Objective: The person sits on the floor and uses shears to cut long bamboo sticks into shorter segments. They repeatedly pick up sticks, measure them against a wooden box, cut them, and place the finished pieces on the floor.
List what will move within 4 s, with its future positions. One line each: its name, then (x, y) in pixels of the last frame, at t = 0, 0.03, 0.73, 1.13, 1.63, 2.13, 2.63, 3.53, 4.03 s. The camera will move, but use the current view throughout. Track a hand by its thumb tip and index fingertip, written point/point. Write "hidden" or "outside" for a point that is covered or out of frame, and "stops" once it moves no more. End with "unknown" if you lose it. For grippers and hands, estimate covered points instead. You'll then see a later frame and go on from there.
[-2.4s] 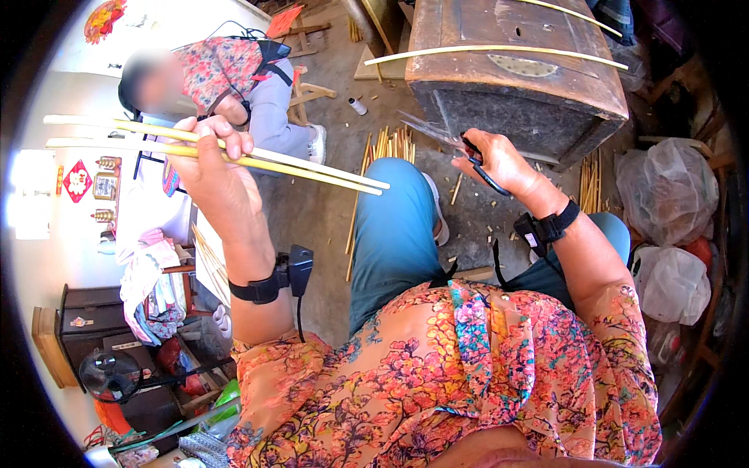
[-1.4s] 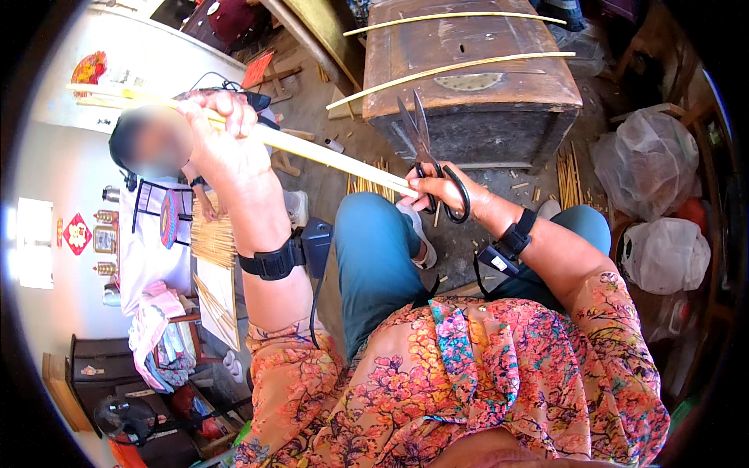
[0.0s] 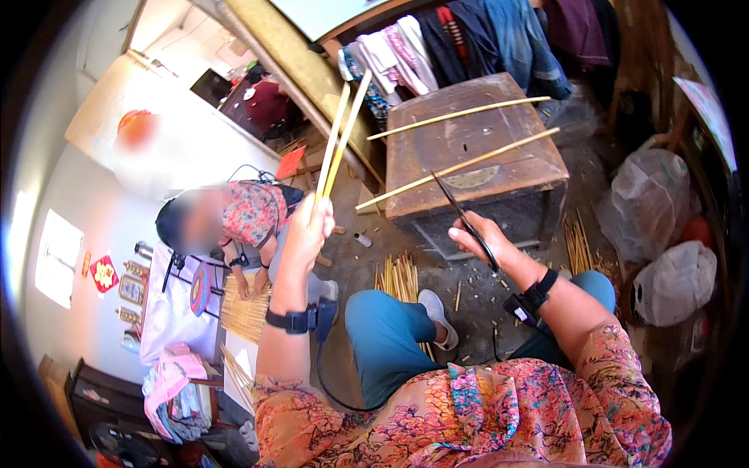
black-handled shears: (466, 222) (468, 219) (470, 237) (473, 241) (473, 245) (471, 249) (482, 225) (488, 233) (474, 254)
pair of bamboo sticks: (321, 205) (329, 209) (383, 273) (385, 282) (390, 289) (391, 292) (380, 291) (381, 331) hidden
left hand: (328, 198)/(333, 212) (333, 206)/(337, 220) (386, 275)/(388, 285) (392, 282)/(386, 285) (399, 288)/(389, 292) (400, 291)/(392, 293) (389, 289)/(383, 292) (384, 326)/(384, 330) (411, 323)/(408, 321)
right hand: (453, 232)/(463, 231) (454, 230)/(465, 228) (453, 241)/(473, 246) (456, 244)/(479, 252) (454, 248)/(478, 254) (456, 250)/(473, 259) (467, 224)/(488, 254) (477, 242)/(494, 249) (462, 269)/(479, 261)

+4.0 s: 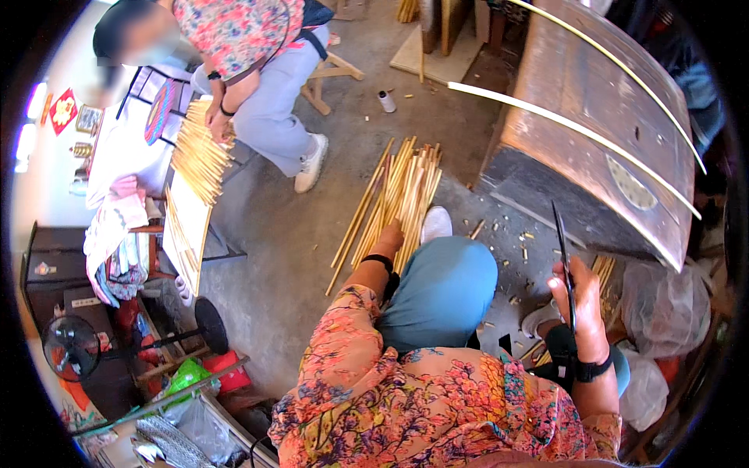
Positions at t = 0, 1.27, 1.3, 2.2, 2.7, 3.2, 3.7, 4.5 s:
black-handled shears: (566, 267) (603, 275) (604, 273) (617, 281) (607, 282) (622, 263) (645, 238) (655, 255)
long bamboo stick: (626, 70) (626, 70) (626, 70) (626, 70) (626, 92) (644, 112) (633, 158) (525, 237)
long bamboo stick: (591, 135) (591, 135) (591, 135) (599, 85) (608, 91) (616, 92) stops
left hand: (401, 232)/(398, 227) (583, 165)/(593, 132) (586, 169)/(598, 133) (573, 55)/(582, 37) (592, 62)/(590, 60) (596, 71)/(599, 71) (523, 145)/(527, 142) (469, 237)/(481, 225)
right hand: (546, 280)/(562, 274) (586, 283)/(595, 285) (584, 285)/(595, 288) (610, 286)/(616, 291) (597, 288)/(606, 290) (613, 269)/(612, 275) (646, 232)/(620, 238) (666, 228)/(656, 229)

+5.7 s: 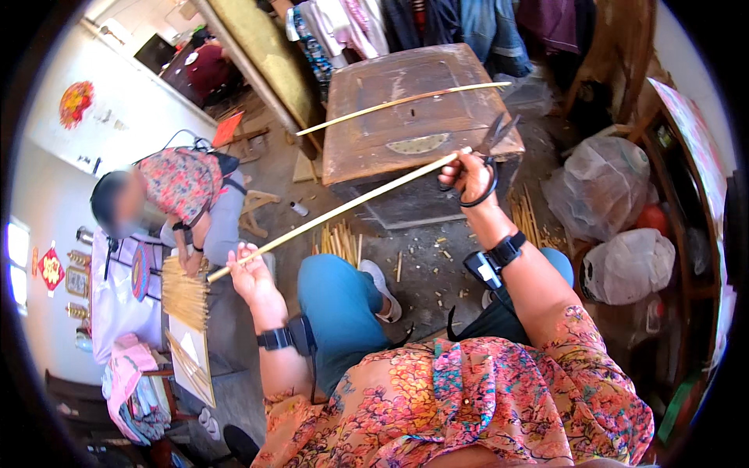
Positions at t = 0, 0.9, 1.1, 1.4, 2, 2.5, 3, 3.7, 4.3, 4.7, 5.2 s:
black-handled shears: (480, 161) (416, 205) (414, 209) (411, 213) (409, 224) (406, 233) (411, 238) (419, 211) (423, 195) (427, 186) (452, 180)
long bamboo stick: (339, 211) (308, 220) (323, 236) (326, 242) (329, 259) (322, 272) (316, 273) (315, 272) (276, 224) (250, 221) (309, 225)
left hand: (227, 260)/(232, 251) (327, 193)/(332, 176) (353, 203)/(355, 181) (362, 202)/(365, 191) (381, 204)/(382, 201) (381, 216)/(382, 213) (389, 217)/(388, 211) (368, 213)/(374, 203) (316, 173)/(326, 165) (141, 167)/(139, 167) (165, 250)/(165, 258)
right hand: (465, 150)/(455, 155) (399, 216)/(419, 203) (397, 218)/(420, 209) (395, 222)/(421, 216) (395, 229)/(419, 224) (405, 241)/(417, 242) (402, 243)/(416, 244) (405, 213)/(418, 226) (409, 199)/(420, 208) (414, 191)/(421, 205) (438, 180)/(433, 186)

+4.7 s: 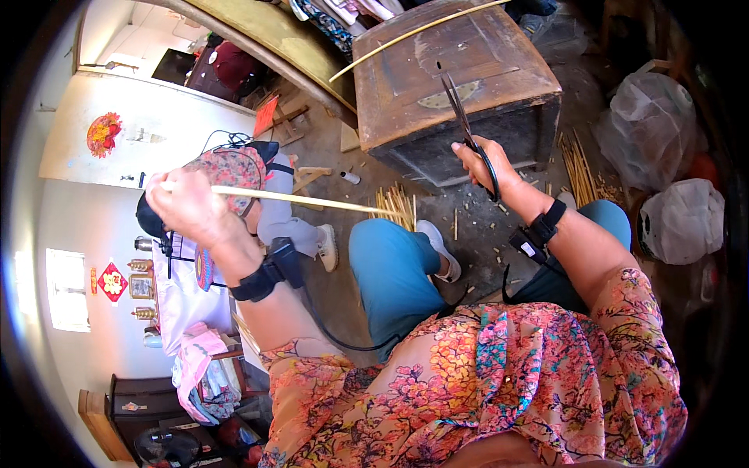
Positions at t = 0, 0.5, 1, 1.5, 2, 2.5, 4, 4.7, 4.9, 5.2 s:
black-handled shears: (469, 138) (494, 130) (488, 130) (498, 121) (478, 123) (480, 126) (471, 196) (444, 202) (452, 191) (437, 190)
long bamboo stick: (287, 198) (352, 192) (368, 199) (396, 216) (380, 226) (360, 236) (422, 256) (250, 206) (231, 150) (199, 73)
red-tipped bamboo stick: hidden hidden hidden hidden hidden hidden (409, 240) (245, 200) (223, 141) (199, 55)
left hand: (174, 170)/(172, 171) (219, 238)/(219, 245) (250, 253)/(245, 255) (312, 282)/(314, 279) (352, 246)/(353, 240) (408, 186)/(410, 179) (405, 240)/(404, 242) (215, 195)/(220, 189) (160, 135)/(169, 127) (102, 59)/(110, 55)
right hand: (456, 145)/(466, 159) (479, 131)/(476, 138) (470, 138)/(473, 141) (474, 127)/(475, 131) (461, 132)/(462, 132) (463, 136)/(463, 138) (465, 208)/(465, 199) (444, 209)/(445, 196) (451, 197)/(457, 189) (436, 199)/(445, 189)

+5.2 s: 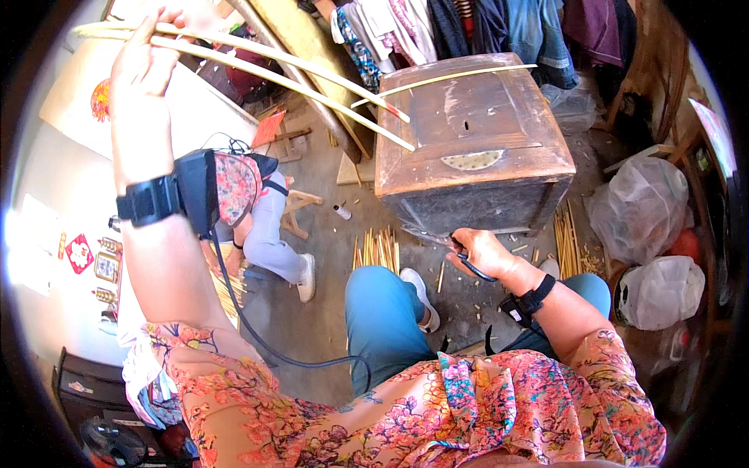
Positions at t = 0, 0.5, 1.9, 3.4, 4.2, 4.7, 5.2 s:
black-handled shears: (454, 247) (459, 239) (493, 224) (522, 216) (482, 237) (451, 258) (471, 223)
long bamboo stick: (252, 68) (333, 47) (394, 254) (354, 250) (369, 283) hidden hidden
long bamboo stick: (442, 77) (442, 77) (442, 77) (442, 77) (442, 77) (442, 77) (459, 69)
red-tipped bamboo stick: (258, 48) (343, 45) (386, 268) (361, 255) (376, 282) hidden hidden
left hand: (157, 10)/(166, 10) (345, 27)/(345, 30) (391, 256)/(387, 272) (358, 253)/(356, 264) (385, 297)/(384, 297) (377, 145)/(375, 128) (394, 92)/(396, 78)
right hand: (451, 256)/(461, 248) (460, 251)/(471, 243) (477, 223)/(492, 230) (511, 216)/(516, 232) (468, 243)/(486, 248) (449, 265)/(464, 261) (474, 236)/(487, 238)

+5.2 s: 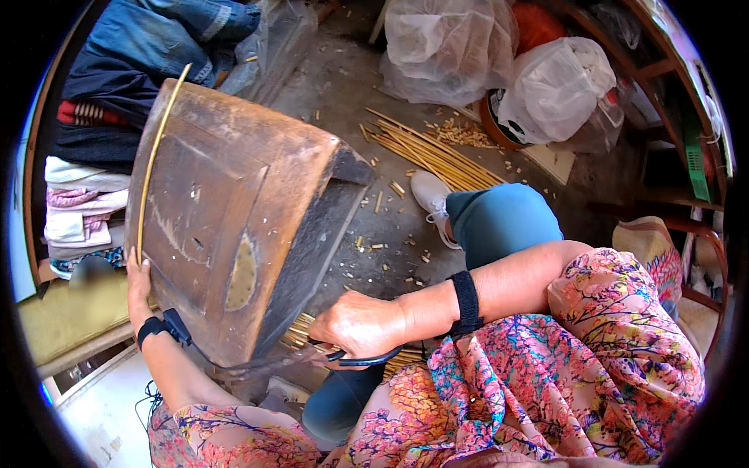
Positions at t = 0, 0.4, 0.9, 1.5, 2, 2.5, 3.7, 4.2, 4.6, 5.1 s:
black-handled shears: (310, 353) (287, 341) (227, 376) (283, 319) (303, 310) (307, 310) (315, 330) (323, 276) (348, 247) (365, 263)
long bamboo stick: (150, 170) (143, 159) (122, 393) outside outside outside outside (215, 305) (233, 247) (238, 244)
left hand: (145, 260)/(132, 246) (138, 252)/(138, 252) (168, 381)/(154, 352) (177, 440)/(159, 420) outside outside (197, 459)/(195, 459) (311, 397)/(299, 391) (333, 393)/(323, 391) unknown
right hand: (326, 360)/(337, 338) (300, 353)/(306, 335) (258, 375)/(254, 353) (280, 359)/(284, 357) (310, 354)/(301, 342) (320, 349)/(305, 340) (332, 363)/(322, 352) (316, 314)/(313, 313) (331, 270)/(327, 275) (344, 279)/(343, 283)

